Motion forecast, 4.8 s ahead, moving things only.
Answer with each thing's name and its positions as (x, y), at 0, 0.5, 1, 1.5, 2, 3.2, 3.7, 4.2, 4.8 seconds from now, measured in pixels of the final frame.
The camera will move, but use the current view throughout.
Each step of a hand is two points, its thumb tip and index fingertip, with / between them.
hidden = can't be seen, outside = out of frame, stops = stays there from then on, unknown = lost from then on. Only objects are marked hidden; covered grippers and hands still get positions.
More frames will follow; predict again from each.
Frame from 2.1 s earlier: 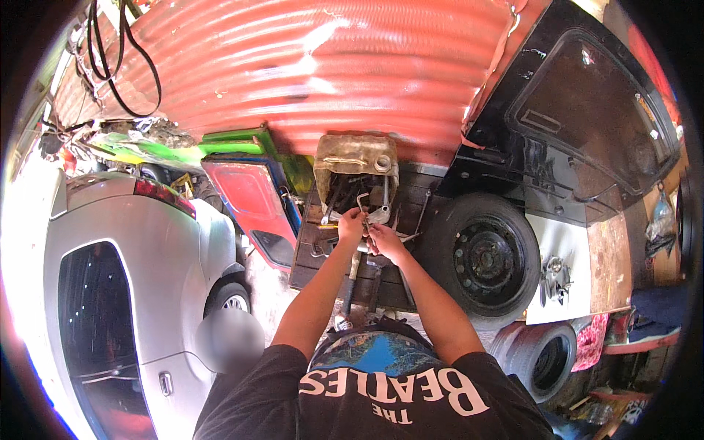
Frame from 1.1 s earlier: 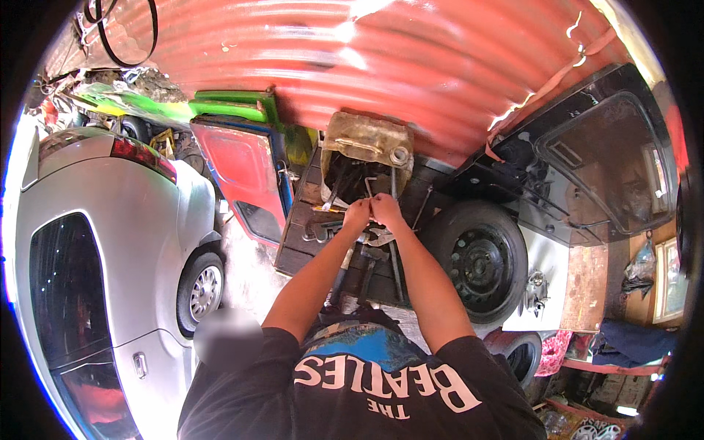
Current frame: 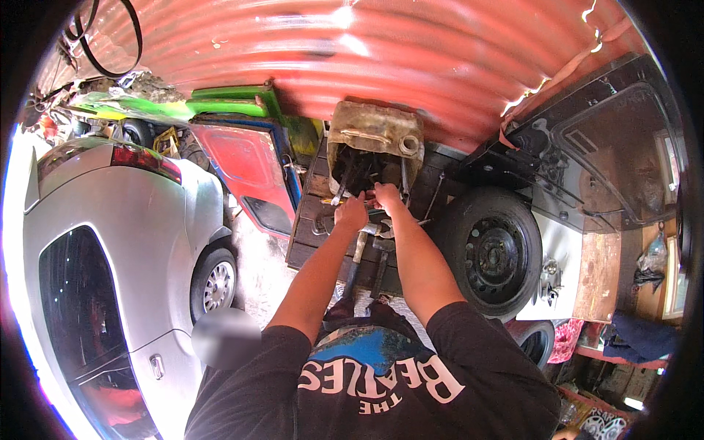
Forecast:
large socket wrench with black grip: (357, 255) (357, 255) (357, 255) (359, 245) (359, 246) (373, 213) (382, 201) (379, 202) (379, 206)
left hand: (364, 208)/(361, 191) (377, 204)/(372, 198) (364, 216)/(358, 212) (362, 260)/(351, 251) (367, 258)/(351, 250) (379, 195)/(379, 211) (395, 182)/(388, 196) (394, 177)/(385, 186) (389, 171)/(383, 182)
right hand: (375, 182)/(370, 193) (381, 191)/(384, 191) (380, 215)/(384, 219) (363, 259)/(368, 257) (366, 259)/(369, 257) (387, 214)/(369, 224) (395, 206)/(372, 228) (391, 213)/(370, 228) (381, 214)/(376, 222)

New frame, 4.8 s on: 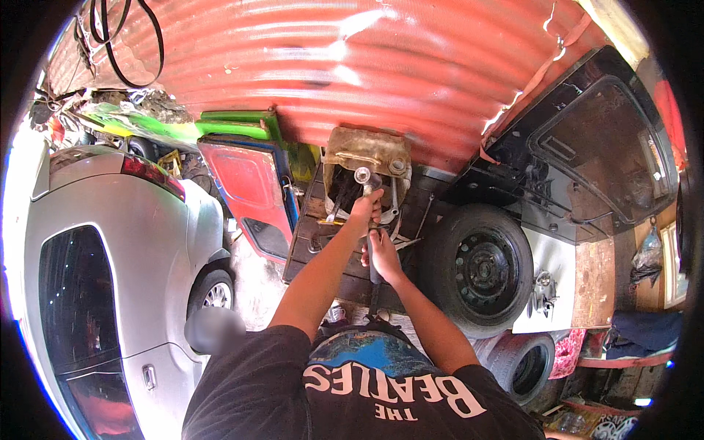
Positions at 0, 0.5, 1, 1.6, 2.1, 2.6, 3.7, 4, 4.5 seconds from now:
large socket wrench with black grip: (371, 220) (373, 214) (369, 212) (362, 191) (345, 180) (333, 183) (336, 192) stops
left hand: (381, 190)/(375, 200) (379, 204)/(381, 211) (370, 207)/(373, 216) (356, 202)/(365, 209) (364, 233)/(361, 215) (366, 250)/(359, 235) (354, 251)/(353, 243) (359, 248)/(356, 229) (356, 252)/(356, 222)
right hand: (373, 229)/(369, 237) (369, 220)/(376, 220) (365, 226)/(374, 225) (355, 195)/(363, 203) (338, 193)/(343, 197) (327, 192)/(334, 190) (336, 206)/(340, 198) (356, 224)/(360, 223) (366, 288)/(372, 290)

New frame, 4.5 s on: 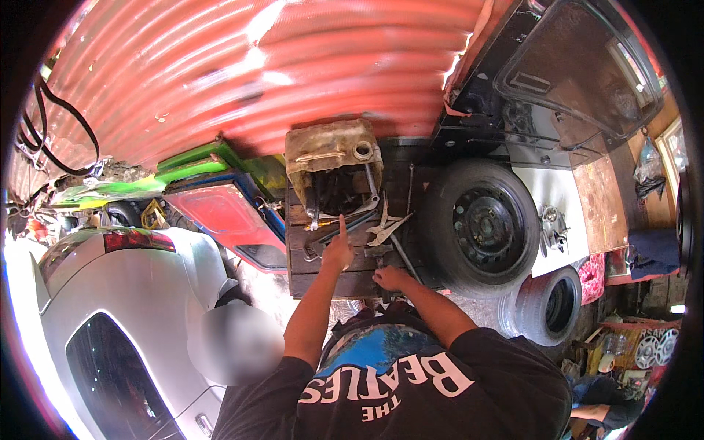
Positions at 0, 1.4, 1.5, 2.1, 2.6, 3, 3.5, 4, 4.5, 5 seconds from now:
silver locking pliers: (387, 229) (382, 196) (382, 194) (375, 209) (364, 242) (358, 250) (354, 226) (333, 213) (336, 205) (345, 198)
left hand: (351, 248)/(341, 218) (383, 239)/(378, 229) (380, 239)/(375, 231) (371, 247)/(370, 232) (364, 251)/(350, 237) (384, 260)/(365, 248) (371, 241)/(365, 231) (345, 217)/(341, 219) (346, 211)/(337, 212) (346, 208)/(338, 209)
right hand: (372, 278)/(379, 277) (386, 231)/(382, 222) (387, 231)/(382, 223) (385, 243)/(379, 224) (368, 253)/(368, 257) (366, 243)/(361, 252) (359, 224)/(358, 232) (350, 205)/(352, 215) (357, 203)/(362, 211) (359, 199)/(362, 208)

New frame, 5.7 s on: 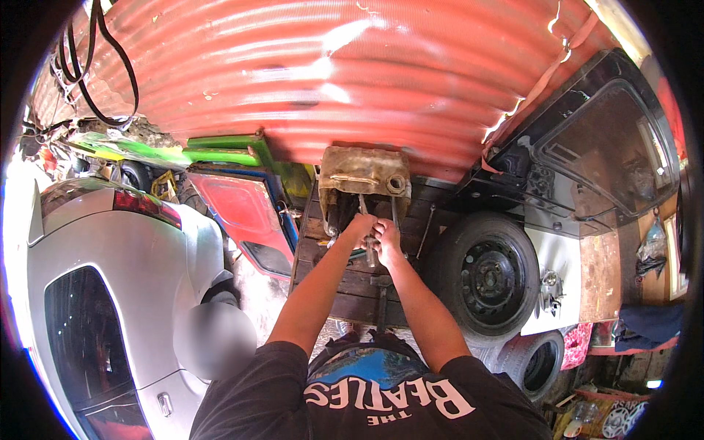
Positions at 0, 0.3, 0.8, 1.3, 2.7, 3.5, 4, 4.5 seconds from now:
silver locking pliers: (366, 221) (371, 215) (372, 207) (374, 201) (367, 209) stops
left hand: (388, 222)/(385, 220) (372, 222)/(371, 224) (362, 216)/(352, 212) (360, 214)/(356, 205) (365, 245)/(362, 241) (337, 289)/(334, 285) (342, 260)/(340, 251) (346, 261)/(343, 252)
right hand: (395, 218)/(390, 219) (380, 232)/(385, 236) (387, 220)/(393, 220) (387, 214)/(390, 212) (371, 230)/(374, 224) (368, 234)/(372, 234) stops

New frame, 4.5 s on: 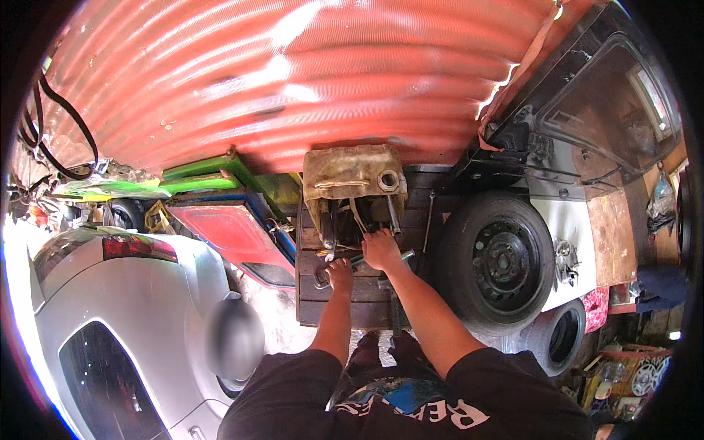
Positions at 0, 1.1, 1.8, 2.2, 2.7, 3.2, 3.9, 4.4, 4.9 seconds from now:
dark pipe wrench: (345, 267) (363, 320) (405, 376) (405, 334) (389, 303) (379, 300) (374, 264) (374, 262) (369, 252)
left hand: (347, 268)/(343, 259) (335, 297)/(336, 276) (372, 297)/(385, 272) (375, 271)/(370, 266) (372, 279)/(367, 272) (378, 259)/(366, 264) (377, 245)/(363, 245) (385, 243)/(382, 249) (375, 228)/(373, 233)
right hand: (364, 243)/(369, 238) (365, 279)/(362, 264) (384, 306)/(387, 296) (382, 296)/(387, 298) (374, 297)/(375, 293) (371, 292)/(379, 278) (366, 275)/(371, 270) (368, 267)/(372, 268) (370, 268)/(375, 259)

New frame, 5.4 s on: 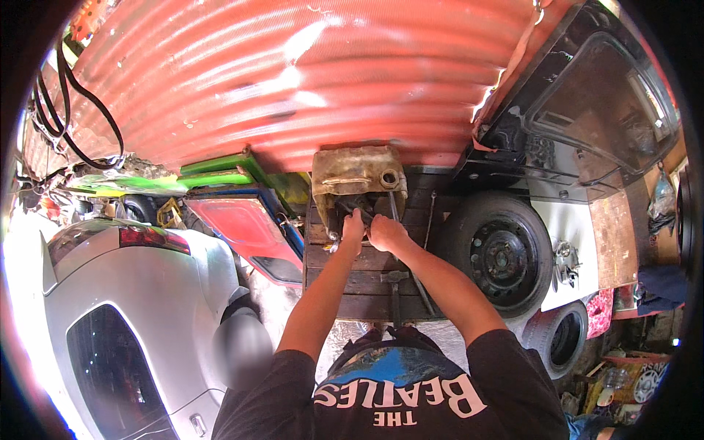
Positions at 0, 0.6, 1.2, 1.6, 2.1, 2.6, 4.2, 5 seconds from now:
dark pipe wrench: (363, 214) (353, 203) (342, 198) (347, 217) stops
dark hammer: (395, 290) (395, 290) (395, 290) (395, 290) (395, 290) (395, 290) (394, 285) (386, 275)
left hand: (356, 211)/(362, 217) (380, 260)/(370, 241) (386, 270)/(373, 253) (384, 266)/(369, 253) (385, 270)/(367, 249) (375, 270)/(369, 258) (387, 290)/(377, 270) (390, 273)/(373, 264)
right hand: (371, 232)/(377, 228) (342, 221)/(346, 224) (332, 217)/(339, 215) (332, 217)/(349, 208) (332, 215)/(350, 210) (348, 241)/(355, 236) (388, 293)/(398, 292) (381, 290)/(390, 282)

